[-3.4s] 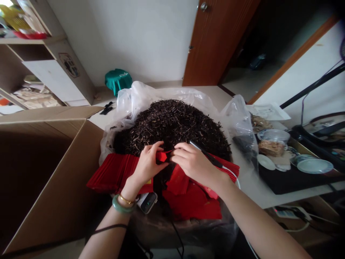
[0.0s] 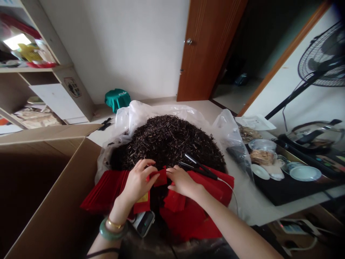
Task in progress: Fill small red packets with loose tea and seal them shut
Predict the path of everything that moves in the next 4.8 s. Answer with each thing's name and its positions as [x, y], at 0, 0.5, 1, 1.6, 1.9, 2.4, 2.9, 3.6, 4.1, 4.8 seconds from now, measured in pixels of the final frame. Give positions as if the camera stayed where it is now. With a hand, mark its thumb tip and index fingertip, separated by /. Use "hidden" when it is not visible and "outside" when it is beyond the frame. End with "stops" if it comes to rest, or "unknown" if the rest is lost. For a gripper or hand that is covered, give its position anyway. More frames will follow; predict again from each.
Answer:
red tea packet with gold label: [159, 178] [161, 176] [164, 179] [165, 179] [165, 179] [163, 181] [165, 187] [166, 185] [161, 180] [168, 190]
black handheld heat sealer with white cord: [200, 168] [200, 168] [200, 168] [200, 168] [200, 168] [200, 168] [200, 168] [200, 168] [192, 165] [176, 171]
left hand: [156, 172]/[156, 173] [158, 173]/[159, 173] [162, 174]/[162, 176] [165, 178]/[166, 177] [163, 176]/[164, 176] [161, 174]/[162, 167] [163, 172]/[161, 168] [173, 180]/[171, 177] [168, 174]/[168, 173] [178, 185]/[176, 180]
right hand: [169, 186]/[164, 177] [175, 165]/[171, 163] [169, 168]/[164, 165] [167, 171]/[158, 170] [173, 162]/[166, 158] [168, 170]/[165, 173] [163, 172]/[164, 176] [170, 166]/[169, 164] [192, 168]/[191, 162] [176, 182]/[170, 165]

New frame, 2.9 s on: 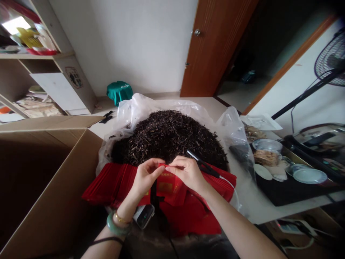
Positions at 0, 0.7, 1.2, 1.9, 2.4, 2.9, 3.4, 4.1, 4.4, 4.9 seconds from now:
red tea packet with gold label: [166, 182] [168, 180] [163, 174] [170, 184] [170, 185] [172, 186] [171, 186] [169, 185] [167, 183] [170, 185]
black handheld heat sealer with white cord: [203, 165] [203, 165] [195, 161] [180, 167] [179, 168] [179, 167] [181, 165] [177, 167] [180, 156] [184, 153]
left hand: [166, 167]/[163, 162] [176, 176]/[173, 172] [171, 169]/[169, 168] [180, 181]/[177, 175] [182, 185]/[177, 179] [180, 181]/[177, 178] [180, 181]/[177, 179] [177, 174]/[173, 173] [172, 168]/[168, 172] [165, 164]/[167, 172]
right hand: [165, 167]/[166, 170] [172, 161]/[171, 159] [194, 164]/[193, 158] [178, 178]/[172, 160] [177, 174]/[173, 163] [177, 174]/[173, 163] [178, 174]/[175, 161] [174, 174]/[170, 164] [176, 169]/[174, 152] [176, 166]/[175, 155]

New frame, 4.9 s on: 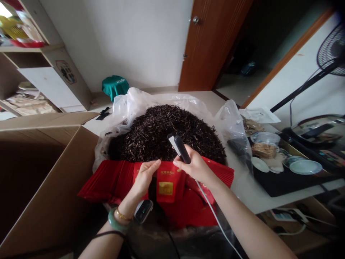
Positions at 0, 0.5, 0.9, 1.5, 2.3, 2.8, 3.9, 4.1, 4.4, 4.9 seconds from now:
red tea packet with gold label: [167, 181] [135, 174] [132, 170] stops
red tea packet with gold label: hidden [174, 179] [174, 179] [174, 179] [165, 173] [168, 183] [167, 166] [168, 166] [167, 165] [163, 172]
black handheld heat sealer with white cord: [181, 149] [180, 153] [183, 152] [187, 151] [192, 155] [198, 159] stops
left hand: [161, 160]/[164, 168] [131, 155]/[131, 157] [146, 157]/[147, 154] [167, 179]/[169, 182] [161, 165]/[161, 158] [162, 163]/[154, 163] [164, 167]/[164, 170] [164, 165]/[167, 166] stops
right hand: [173, 162]/[172, 150] [181, 162]/[182, 154] [183, 161]/[185, 155] [188, 159]/[190, 153] [174, 159]/[168, 147] [169, 164]/[159, 159] [172, 163]/[175, 165] [172, 160]/[179, 170] [172, 163]/[178, 169] [168, 167]/[172, 173]

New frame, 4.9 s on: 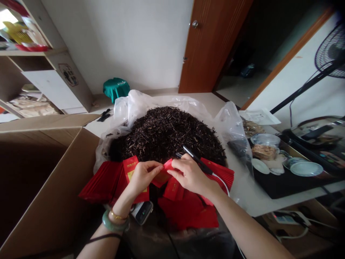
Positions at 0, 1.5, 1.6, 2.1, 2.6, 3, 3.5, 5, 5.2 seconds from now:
red tea packet with gold label: [163, 173] [168, 171] [169, 172] [165, 167] [161, 162] [159, 161] stops
left hand: [163, 167]/[165, 168] [167, 176]/[170, 157] [169, 176]/[172, 158] [162, 175]/[175, 173] [158, 169]/[162, 167] [157, 167]/[158, 164] [158, 165]/[156, 163] [160, 166]/[159, 163] [159, 166]/[158, 161]
right hand: [168, 169]/[172, 174] [171, 163]/[161, 169] [171, 161]/[159, 168] [171, 156]/[158, 174] [179, 148]/[169, 160] [163, 195]/[154, 183] [162, 194]/[149, 180] [165, 157]/[159, 159] [164, 152]/[155, 148]

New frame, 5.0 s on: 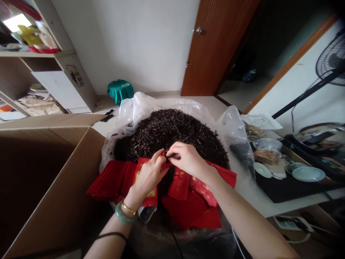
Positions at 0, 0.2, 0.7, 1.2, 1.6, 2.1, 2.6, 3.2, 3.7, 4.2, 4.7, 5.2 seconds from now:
red tea packet with gold label: [163, 160] [163, 160] [161, 160] [161, 159] [161, 160] [162, 160] [162, 160] [161, 158] [165, 163] [166, 165] [167, 166] [172, 158]
pinch of dark tea leaves: hidden hidden hidden [170, 165] [171, 149] [164, 155] hidden hidden hidden hidden hidden hidden
left hand: [165, 166]/[164, 163] [164, 166]/[163, 161] [162, 164]/[160, 160] [161, 163]/[158, 159] [161, 163]/[159, 160] [162, 164]/[160, 160] [163, 165]/[162, 159] [163, 165]/[162, 158] [163, 167]/[165, 160] [163, 165]/[164, 162] [163, 166]/[165, 163] [166, 168]/[164, 168]
right hand: [170, 158]/[165, 159] [170, 153]/[161, 148] [169, 182]/[162, 170] [171, 169]/[166, 164] [172, 152]/[166, 146] [167, 152]/[160, 155] [169, 153]/[167, 157] [172, 147]/[169, 146] [168, 165]/[167, 160] [170, 165]/[170, 164] [169, 165]/[169, 166] [179, 154]/[188, 161]

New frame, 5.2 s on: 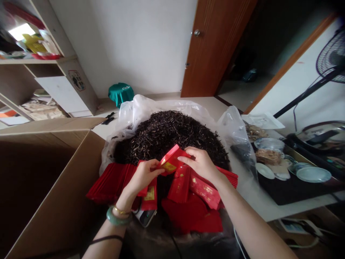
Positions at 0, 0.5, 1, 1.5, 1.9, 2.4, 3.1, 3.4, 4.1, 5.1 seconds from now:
red tea packet with gold label: [171, 160] [172, 166] [170, 172] [172, 178] [172, 181] [168, 176] [167, 176] [169, 179] [170, 183] [169, 184]
black handheld heat sealer with white cord: [197, 163] [197, 163] [197, 163] [197, 163] [197, 163] [192, 158] [196, 150] [184, 158] [177, 166] [176, 166]
left hand: [165, 170]/[163, 170] [175, 181]/[172, 160] [179, 181]/[175, 171] [172, 166]/[170, 164] [178, 175]/[176, 169] [176, 170]/[174, 168] [174, 170]/[173, 169] [177, 172]/[176, 170] [179, 178]/[178, 173] [178, 177]/[177, 172]
right hand: [178, 156]/[187, 163] [175, 164]/[183, 168] [173, 169]/[169, 171] [172, 167]/[170, 158] [171, 165]/[172, 168] [192, 166]/[190, 154] [199, 157]/[198, 150] [191, 166]/[184, 149] [182, 173]/[172, 163] [181, 172]/[171, 164]

